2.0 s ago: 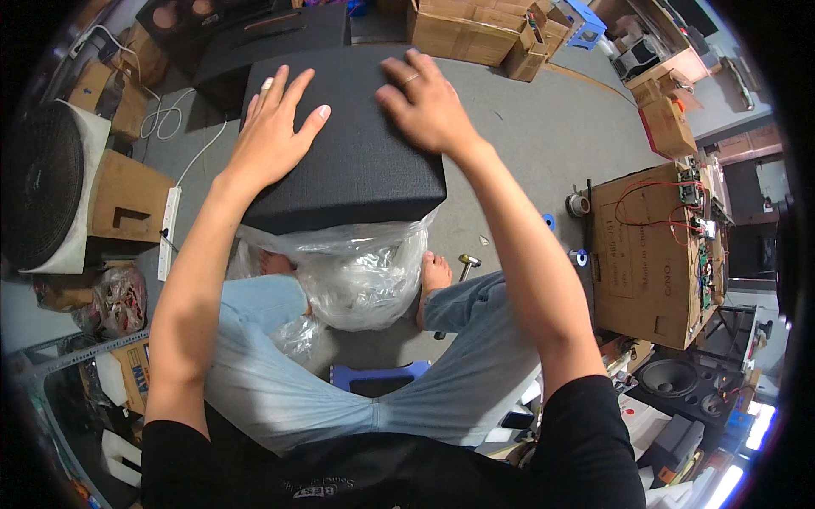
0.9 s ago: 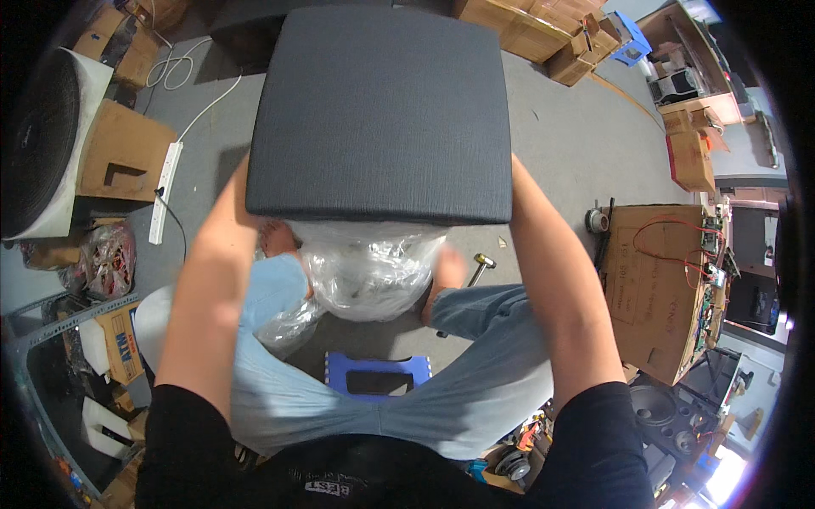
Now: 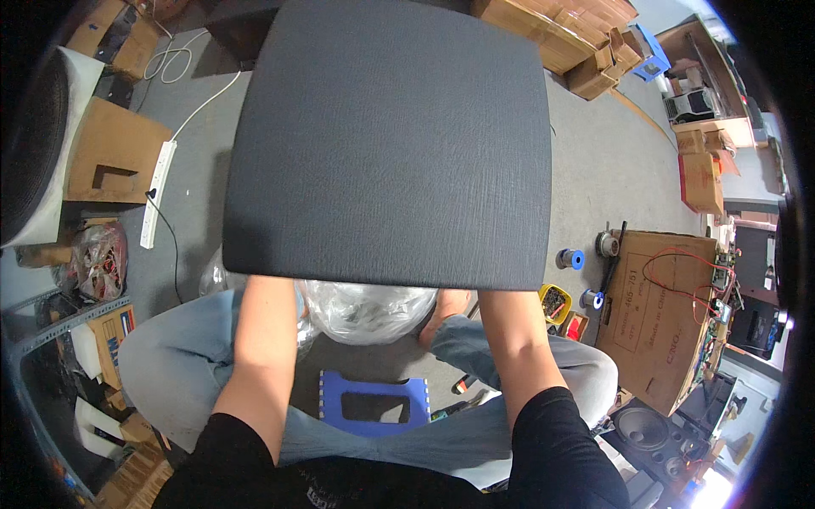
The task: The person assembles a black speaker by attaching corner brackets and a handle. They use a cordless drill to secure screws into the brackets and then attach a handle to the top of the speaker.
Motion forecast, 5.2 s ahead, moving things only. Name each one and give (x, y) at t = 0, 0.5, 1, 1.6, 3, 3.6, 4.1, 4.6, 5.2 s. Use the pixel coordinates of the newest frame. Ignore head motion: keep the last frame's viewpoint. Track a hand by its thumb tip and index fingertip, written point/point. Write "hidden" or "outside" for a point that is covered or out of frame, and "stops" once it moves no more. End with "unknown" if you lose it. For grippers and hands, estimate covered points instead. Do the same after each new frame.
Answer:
black speaker cabinet: (388, 150) (389, 157) (387, 150) (400, 139) (486, 177) (508, 188) (352, 212) (353, 208) (385, 193)
clear plastic bag: (367, 305) (372, 317) (366, 308) (392, 351) stops
right hand: (466, 224)/(476, 222) (446, 255)/(462, 251) (433, 254)/(451, 251) (527, 131)/(500, 136) (634, 155)/(610, 169) (680, 224)/(641, 214) (482, 169)/(458, 180) (465, 212)/(446, 215) (494, 363)/(490, 360)

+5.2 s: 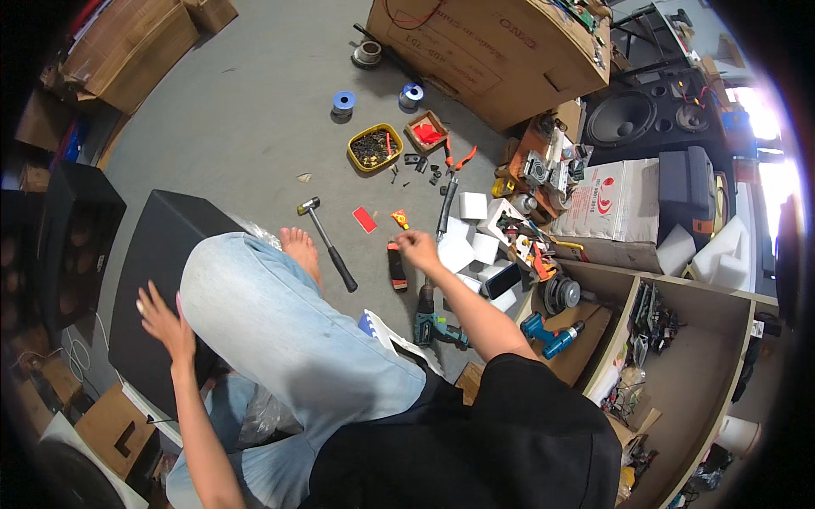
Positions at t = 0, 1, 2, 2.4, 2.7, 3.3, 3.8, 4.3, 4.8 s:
black speaker cabinet: (166, 280) (184, 309) stops
small black corner bracket: hidden hidden hidden hidden hidden (189, 296) (176, 299) (164, 297) (164, 297)
small black corner bracket: hidden hidden hidden hidden hidden (201, 305) (197, 307) (197, 307) (186, 317)
small black corner bracket: hidden hidden hidden hidden hidden hidden hidden (167, 313) (172, 331)
left hand: (176, 296)/(148, 284) (191, 211)/(171, 214) (148, 296)/(163, 286) (210, 273)/(200, 267) (217, 292)/(203, 280) (213, 299)/(192, 288) (183, 305)/(183, 303) (205, 302)/(179, 293) (196, 311)/(179, 312)
right hand: (399, 239)/(396, 239) (425, 176)/(433, 163) (144, 299)/(118, 261) (377, 152)/(378, 149) (373, 157)/(373, 154) (376, 155)/(377, 149) (376, 155)/(378, 151) (380, 151)/(382, 148) (279, 102)/(280, 98)

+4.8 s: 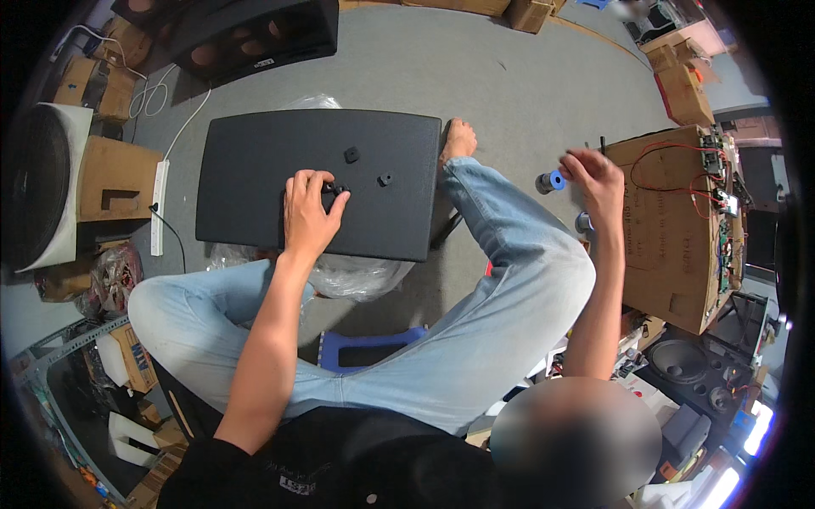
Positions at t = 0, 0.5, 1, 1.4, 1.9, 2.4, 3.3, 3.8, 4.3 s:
teal cordless drill: (477, 391) (477, 391) (477, 391) (477, 391) (477, 391) (477, 391) (496, 402) (544, 408) (507, 366)
small black corner bracket: (385, 179) (385, 179) (385, 179) (385, 179) (385, 179) (388, 191) (395, 211) (408, 226) hidden
left hand: (343, 195)/(330, 179) (332, 202)/(320, 173) (336, 204)/(328, 174) (346, 198)/(344, 181) (365, 204)/(361, 195) (381, 188)/(383, 175) (395, 217)/(397, 200) (408, 235)/(411, 217) (405, 249)/(418, 229)
right hand: (571, 156)/(568, 151) (369, 199)/(361, 186) (386, 194)/(375, 182) (397, 186)/(389, 175) (595, 219)/(589, 214) (442, 309)/(443, 309) (477, 410)/(480, 400) (525, 434)/(518, 399) (517, 384)/(502, 362)

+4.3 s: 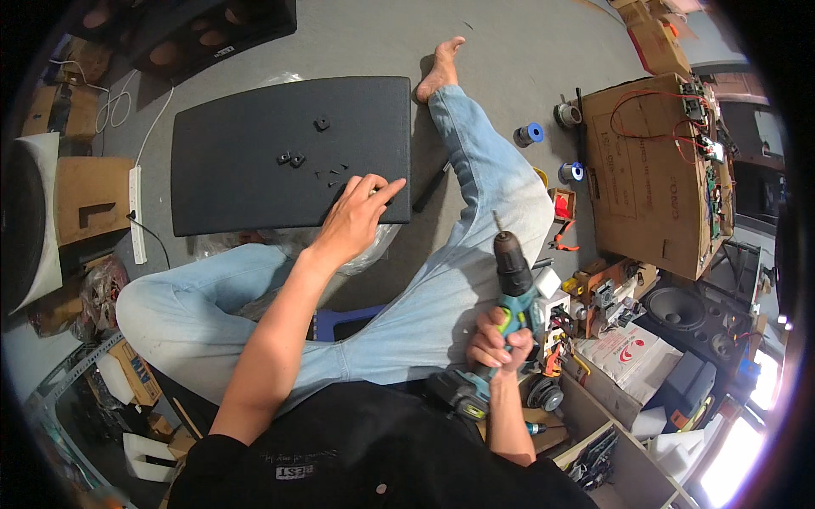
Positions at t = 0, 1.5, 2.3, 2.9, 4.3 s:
teal cordless drill: (507, 321) (508, 318) (499, 344) (503, 333) (507, 312)
small black screw: (332, 185) (328, 184) (389, 233) (398, 228) (478, 201)
left hand: (386, 212)/(397, 190) (334, 187)/(329, 179) (373, 222)/(389, 226) (387, 221)/(402, 223) (392, 218)/(392, 202)
right hand: (518, 338)/(501, 318) (517, 337)/(499, 317) (475, 381)/(450, 337) (481, 355)/(467, 306) (510, 328)/(488, 279)

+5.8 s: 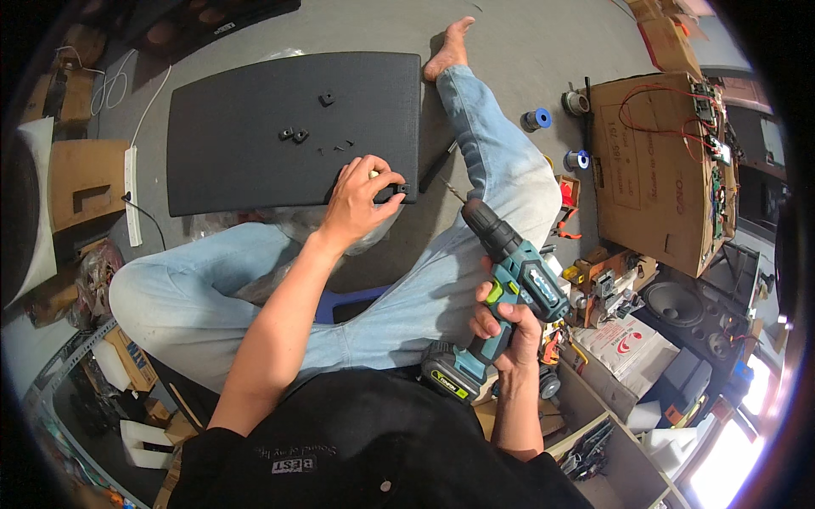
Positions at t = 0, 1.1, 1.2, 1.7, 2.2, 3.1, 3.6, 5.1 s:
teal cordless drill: (513, 293) (490, 221) (481, 210) (464, 195) (459, 191) (449, 177) (441, 186) (519, 277)
small black screw: (444, 182) (390, 192) (389, 191) hidden hidden hidden hidden hidden
left hand: (399, 197)/(398, 183) (403, 196)/(402, 184) (402, 197)/(403, 184) (402, 199)/(400, 183) (401, 198)/(400, 182) (402, 194)/(405, 183) (404, 197)/(400, 186) (393, 180)/(388, 167)
right hand: (505, 308)/(489, 263) (483, 252)/(484, 235) (478, 241)/(481, 214) (465, 220)/(474, 200) (466, 220)/(480, 194) (463, 206)/(479, 204) (462, 217)/(467, 180) (522, 289)/(497, 250)

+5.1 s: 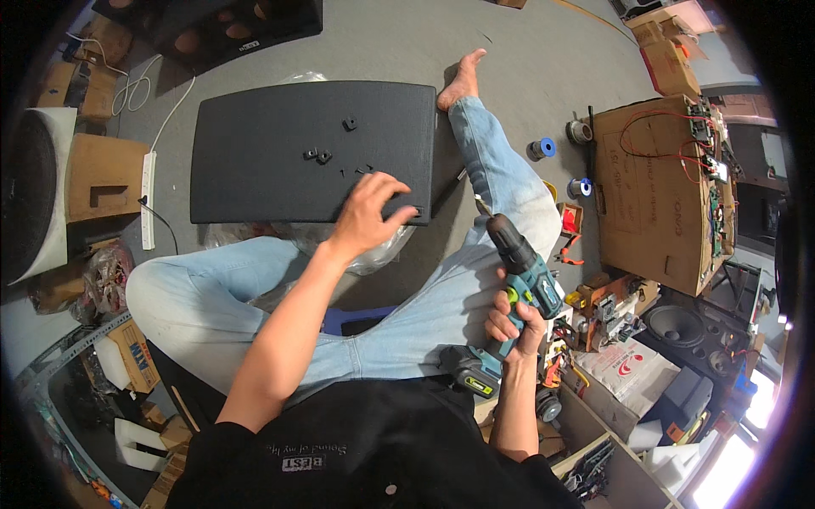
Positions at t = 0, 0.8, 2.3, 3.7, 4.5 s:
teal cordless drill: (522, 295) (508, 295) (535, 169) stops
small black corner bracket: (349, 125) (349, 125) (386, 116) (415, 96) (413, 94)
small black screw: (359, 172) (424, 189) (511, 58) (507, 64) (505, 63)
left hand: (406, 203)/(402, 190) (412, 176)/(420, 178) (385, 127)/(384, 106) (411, 104)/(409, 87) (413, 100)/(411, 89)
right hand: (525, 305)/(501, 270) (506, 311)/(480, 273) (546, 179)/(522, 142) (539, 177)/(520, 144) (538, 173)/(519, 142)

